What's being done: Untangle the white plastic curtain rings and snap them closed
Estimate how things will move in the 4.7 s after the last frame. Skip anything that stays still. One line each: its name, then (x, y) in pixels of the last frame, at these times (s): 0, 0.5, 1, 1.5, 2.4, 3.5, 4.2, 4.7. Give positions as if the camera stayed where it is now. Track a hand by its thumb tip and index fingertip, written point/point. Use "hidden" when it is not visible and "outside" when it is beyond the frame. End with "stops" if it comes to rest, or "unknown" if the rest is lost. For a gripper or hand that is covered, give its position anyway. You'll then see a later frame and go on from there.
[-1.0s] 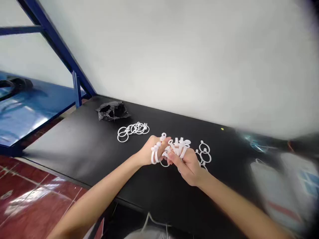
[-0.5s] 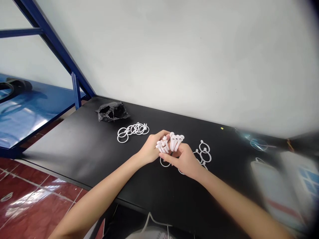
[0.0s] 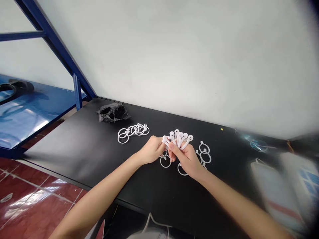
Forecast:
bunch of white curtain rings: (177, 140) (172, 141) (158, 135) (141, 129) hidden hidden hidden hidden
bunch of white curtain rings: hidden hidden hidden hidden hidden (183, 173) (177, 166) (173, 166)
left hand: (167, 141)/(165, 154) (172, 142)/(174, 148) (155, 138)/(158, 135) (134, 132)/(136, 124) (162, 152)/(169, 150) (182, 171)/(188, 175) (177, 157)/(182, 164) (183, 154)/(180, 137)
right hand: (170, 144)/(171, 158) (168, 143)/(167, 157) (154, 148)/(159, 133) (147, 129)/(149, 123) (186, 161)/(185, 159) (186, 145)/(186, 145) (186, 145)/(185, 146) (189, 142)/(187, 144)

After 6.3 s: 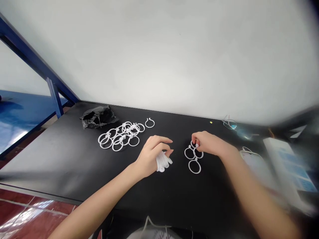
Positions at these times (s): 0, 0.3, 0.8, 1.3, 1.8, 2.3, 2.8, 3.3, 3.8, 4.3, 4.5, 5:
bunch of white curtain rings: (163, 161) (164, 162) (164, 161) (161, 157) (162, 158) (160, 151) (160, 153) (158, 154) (153, 148) (159, 150) (161, 156) (159, 152)
left hand: (170, 150)/(168, 153) (172, 152)/(166, 155) (171, 152)/(170, 139) (169, 150)/(172, 145) (171, 149)/(176, 142) (171, 147)/(173, 132) (175, 149)/(174, 135) (163, 139)/(170, 132) (164, 139)/(175, 135) (171, 150)/(175, 140) (173, 157)/(176, 140) (171, 149)/(175, 137)
right hand: (202, 149)/(196, 146) (191, 141)/(191, 140) (173, 156)/(168, 148) (178, 152)/(179, 152) (174, 155)/(174, 151) (173, 152)/(170, 144) (169, 155)/(167, 155) (181, 146)/(182, 149) (172, 156)/(172, 142) (157, 167)/(162, 157) (160, 166)/(160, 161) (153, 169)/(155, 157)

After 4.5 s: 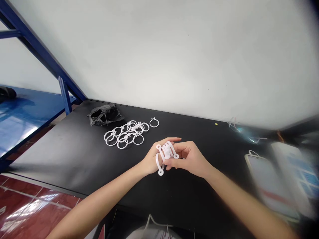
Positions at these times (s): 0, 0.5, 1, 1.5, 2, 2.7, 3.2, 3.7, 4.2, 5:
bunch of white curtain rings: (166, 155) (164, 151) (165, 153) (167, 157) (162, 151) (160, 151) (166, 155) (165, 154) (166, 156) (163, 152)
left hand: (179, 156)/(181, 140) (176, 148)/(180, 137) (174, 153)/(181, 139) (173, 158)/(183, 146) (176, 151)/(183, 139) (173, 148)/(183, 143) (171, 160)/(178, 154) (169, 154)/(175, 149) (171, 157)/(177, 151) (173, 153)/(178, 151)
right hand: (165, 164)/(165, 160) (158, 167)/(160, 155) (160, 172)/(160, 161) (160, 160)/(160, 163) (163, 164)/(156, 156) (168, 157)/(157, 159) (161, 164)/(160, 168) (163, 156)/(163, 171) (165, 157)/(165, 174) (164, 163)/(165, 176)

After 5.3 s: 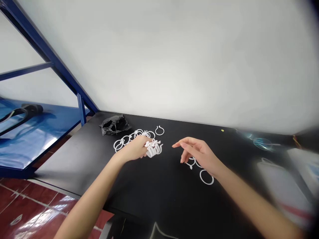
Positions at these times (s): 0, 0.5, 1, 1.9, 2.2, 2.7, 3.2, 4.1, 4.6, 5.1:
small bunch of white curtain rings: (198, 166) (198, 166) (198, 166) (200, 150) (185, 144) (173, 145) (182, 142) (183, 146) (178, 154) (178, 157)
left hand: (148, 150)/(149, 153) (145, 134)/(145, 130) (160, 163)/(162, 159) (185, 146)/(181, 149) (179, 141)/(178, 143) (172, 134)/(177, 132) (186, 156)/(197, 161) (182, 148)/(174, 142) (188, 156)/(189, 154) (181, 160)/(183, 158)
right hand: (180, 142)/(175, 148) (187, 138)/(184, 142) (212, 167)/(205, 158) (201, 152)/(200, 151) (189, 145)/(190, 141) (187, 145)/(188, 142) (188, 146)/(180, 153) (180, 158)/(186, 155) (175, 168)/(170, 159) (174, 161)/(174, 171)

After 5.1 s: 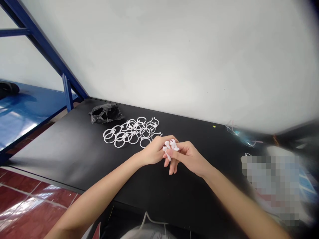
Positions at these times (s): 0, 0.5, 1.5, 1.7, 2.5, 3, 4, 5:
small bunch of white curtain rings: (170, 148) (168, 147) (157, 127) (152, 134) hidden hidden hidden hidden
pile of white curtain rings: (132, 132) (132, 132) (132, 132) (132, 132) (145, 131) (164, 147) (159, 148) (168, 160)
left hand: (173, 151)/(175, 150) (174, 145)/(182, 133) (127, 135)/(130, 132) (114, 134)/(116, 128) (144, 141)/(148, 121) (168, 152)/(170, 133) (171, 154)/(174, 156) (173, 153)/(170, 158)
right hand: (166, 152)/(165, 162) (169, 146)/(166, 161) (151, 132)/(149, 133) (155, 131)/(155, 128) (147, 142)/(148, 125) (171, 153)/(174, 140) (174, 149)/(173, 149) (174, 165)/(173, 158)

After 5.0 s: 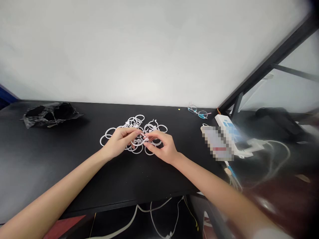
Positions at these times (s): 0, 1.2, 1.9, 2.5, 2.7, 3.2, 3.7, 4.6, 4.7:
pile of white curtain rings: (137, 135) (123, 134) stops
single white curtain ring: (106, 141) (106, 141) (105, 140) (82, 127) stops
left hand: (143, 132)/(142, 140) (102, 121)/(95, 125) (106, 136)/(106, 137) (118, 129)/(123, 130) (126, 130)/(130, 130) (141, 144)/(145, 142) (124, 127)/(121, 129) (113, 132)/(123, 124) (116, 133)/(124, 126)
right hand: (146, 143)/(144, 138) (149, 139)/(147, 134) (154, 136)/(151, 135) (151, 138)/(148, 137) (150, 138)/(147, 135) (143, 148)/(139, 149) (148, 145)/(144, 134) (150, 141)/(147, 138) (150, 141)/(147, 138)

